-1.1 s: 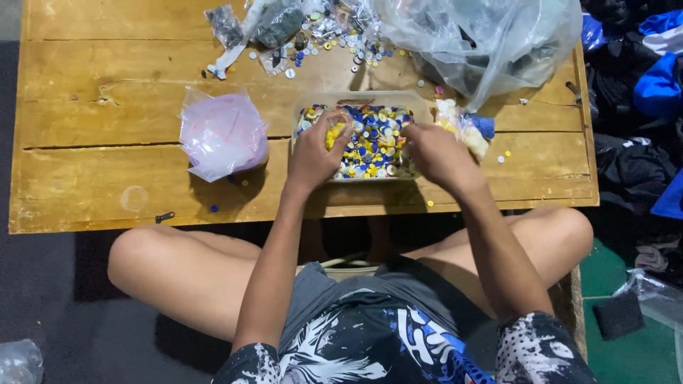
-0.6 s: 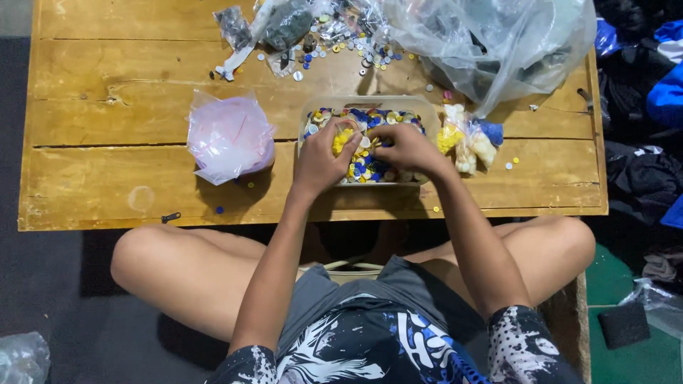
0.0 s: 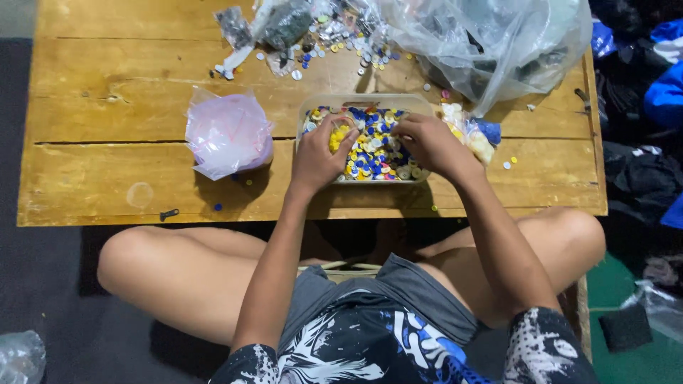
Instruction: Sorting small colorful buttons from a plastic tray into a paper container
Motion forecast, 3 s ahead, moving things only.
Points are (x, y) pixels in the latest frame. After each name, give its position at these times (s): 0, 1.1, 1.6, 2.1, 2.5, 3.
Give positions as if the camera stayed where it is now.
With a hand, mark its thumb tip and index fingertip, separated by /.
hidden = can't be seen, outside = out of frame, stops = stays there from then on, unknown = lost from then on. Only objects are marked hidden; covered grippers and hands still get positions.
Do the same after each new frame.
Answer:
left hand: (358, 132)/(352, 124) (357, 136)/(350, 128) (358, 139)/(351, 130) (362, 152)/(357, 135) (363, 152)/(358, 137) (365, 144)/(357, 135)
right hand: (400, 142)/(392, 136) (383, 137)/(377, 129) (384, 129)/(381, 119) (368, 128)/(370, 114) (373, 115)/(368, 106) (389, 112)/(381, 113)

